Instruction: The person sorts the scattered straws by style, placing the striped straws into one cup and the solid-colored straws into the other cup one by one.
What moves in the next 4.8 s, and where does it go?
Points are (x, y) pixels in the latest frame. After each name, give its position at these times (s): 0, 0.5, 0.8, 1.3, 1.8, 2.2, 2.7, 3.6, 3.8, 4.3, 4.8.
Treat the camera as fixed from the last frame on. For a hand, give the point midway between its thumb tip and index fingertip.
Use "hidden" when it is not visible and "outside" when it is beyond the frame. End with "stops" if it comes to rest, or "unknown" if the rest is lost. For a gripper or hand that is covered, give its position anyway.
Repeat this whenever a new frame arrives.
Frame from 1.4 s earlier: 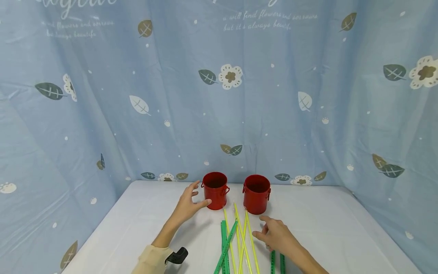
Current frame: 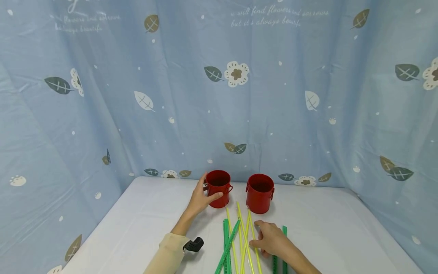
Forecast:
yellow straw: (256, 245) (257, 245) (258, 246) (258, 245) (256, 242) (255, 239) (256, 233) (250, 213) (247, 205) (242, 188) (237, 172)
right hand: (250, 237) (251, 239) (252, 239) (252, 238) (250, 234) (249, 227) (249, 220) (244, 197) (242, 190) (238, 173) (235, 158)

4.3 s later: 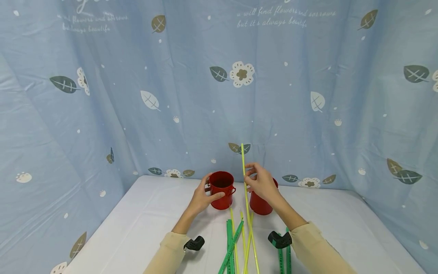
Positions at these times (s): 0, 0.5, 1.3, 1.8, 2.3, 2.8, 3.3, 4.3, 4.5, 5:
yellow straw: (246, 189) (242, 172) (233, 155) (229, 150) (226, 159) (225, 162) stops
right hand: (243, 174) (240, 158) (232, 141) (228, 143) (224, 153) (224, 159) (225, 160) (227, 176) (229, 180) (234, 191)

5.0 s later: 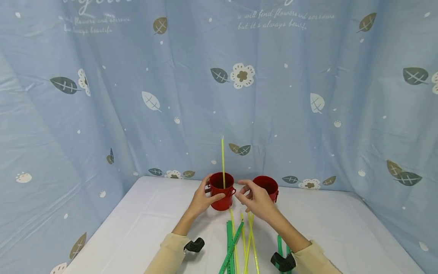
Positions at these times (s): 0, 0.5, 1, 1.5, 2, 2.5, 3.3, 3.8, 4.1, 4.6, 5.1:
yellow straw: (253, 241) (253, 241) (253, 241) (253, 241) (253, 241) (254, 242) (254, 241) (254, 238) (254, 237) (252, 231) (251, 221)
right hand: (235, 192) (243, 204) (245, 216) (246, 223) (245, 228) (245, 229) (247, 229) (247, 226) (246, 224) (245, 218) (243, 206)

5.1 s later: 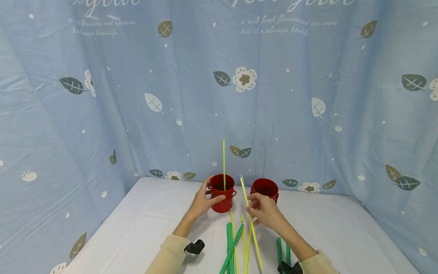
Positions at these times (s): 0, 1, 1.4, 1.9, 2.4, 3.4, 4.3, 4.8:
yellow straw: (251, 222) (244, 196) (238, 182) (233, 168) (229, 154) (225, 162) (220, 167) (220, 167)
right hand: (244, 207) (239, 183) (234, 171) (231, 158) (228, 148) (224, 160) (224, 166) (227, 172)

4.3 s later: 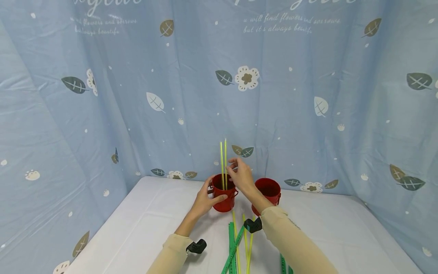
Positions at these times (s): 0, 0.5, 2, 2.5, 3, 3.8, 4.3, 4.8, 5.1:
yellow straw: (250, 247) (250, 247) (250, 247) (250, 247) (251, 247) (258, 247) stops
right hand: (226, 166) (229, 172) (245, 207) (248, 221) (248, 231) (252, 238) (252, 233) stops

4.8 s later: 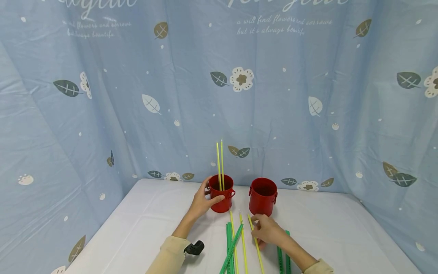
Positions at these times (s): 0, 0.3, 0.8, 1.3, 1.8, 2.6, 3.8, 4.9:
yellow straw: (257, 246) (257, 244) (256, 242) (256, 237) (254, 232) (247, 209) (238, 173) (228, 154)
right hand: (250, 231) (249, 230) (249, 226) (248, 219) (247, 208) (241, 183) (235, 149) (228, 133)

